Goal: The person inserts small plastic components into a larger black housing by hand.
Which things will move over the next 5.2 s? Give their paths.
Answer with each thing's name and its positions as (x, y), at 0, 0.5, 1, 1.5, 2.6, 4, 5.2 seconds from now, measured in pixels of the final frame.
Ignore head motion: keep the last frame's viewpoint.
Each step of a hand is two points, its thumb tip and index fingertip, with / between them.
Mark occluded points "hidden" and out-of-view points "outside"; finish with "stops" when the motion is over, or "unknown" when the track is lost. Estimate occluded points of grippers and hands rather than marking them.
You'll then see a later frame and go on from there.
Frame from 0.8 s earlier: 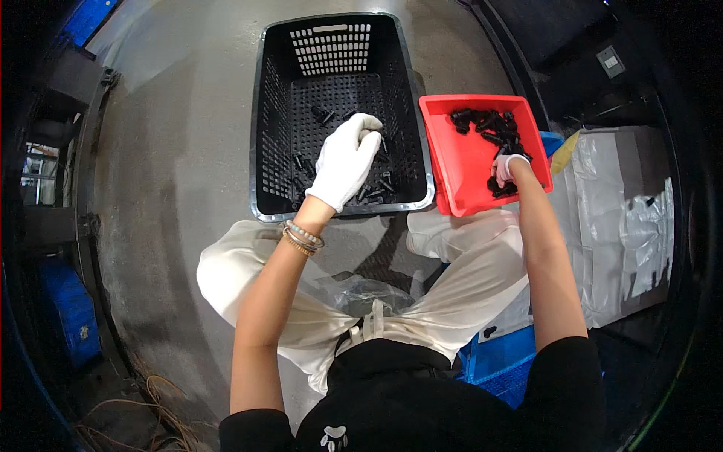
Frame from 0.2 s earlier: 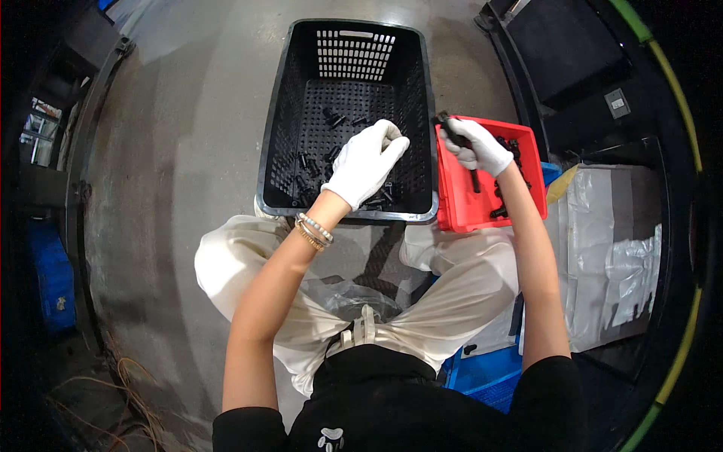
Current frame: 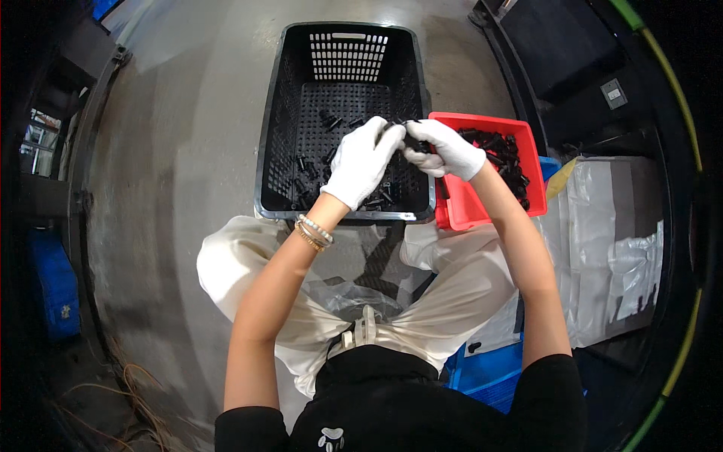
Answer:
black plastic elbow fitting: (411, 136) (397, 133) hidden hidden hidden hidden hidden
black plastic elbow fitting: hidden hidden hidden (458, 166) (497, 169) stops
black plastic elbow fitting: (469, 138) (469, 138) (469, 138) (469, 138) hidden (410, 138) (367, 115)
thin black hand tool: (442, 184) (437, 191) hidden hidden hidden (435, 199) hidden
left hand: (401, 135)/(393, 141) (371, 130)/(365, 131) (370, 142)/(368, 139) (379, 149)/(374, 144) (390, 163)/(385, 161) (392, 145)/(392, 129) (355, 111)/(353, 108)
right hand: (408, 124)/(403, 150) (399, 126)/(397, 148) (490, 162)/(485, 153) (457, 174)/(449, 164) (453, 165)/(446, 151) (407, 121)/(408, 141) (394, 139)/(384, 130)

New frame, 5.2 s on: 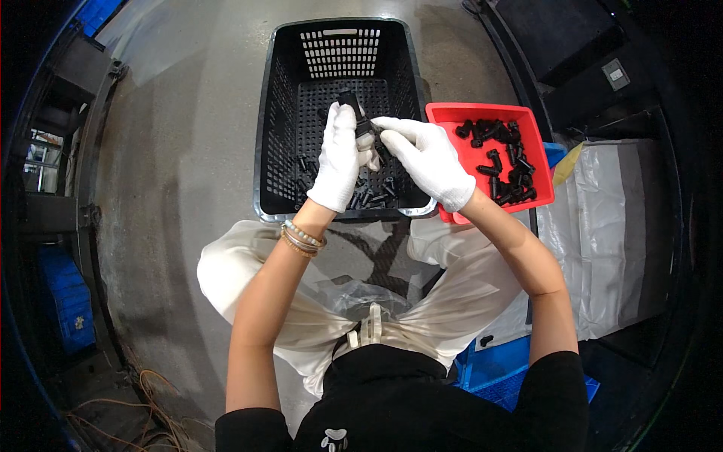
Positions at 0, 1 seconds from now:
left hand: (343, 110)/(345, 106) (369, 119)/(372, 118)

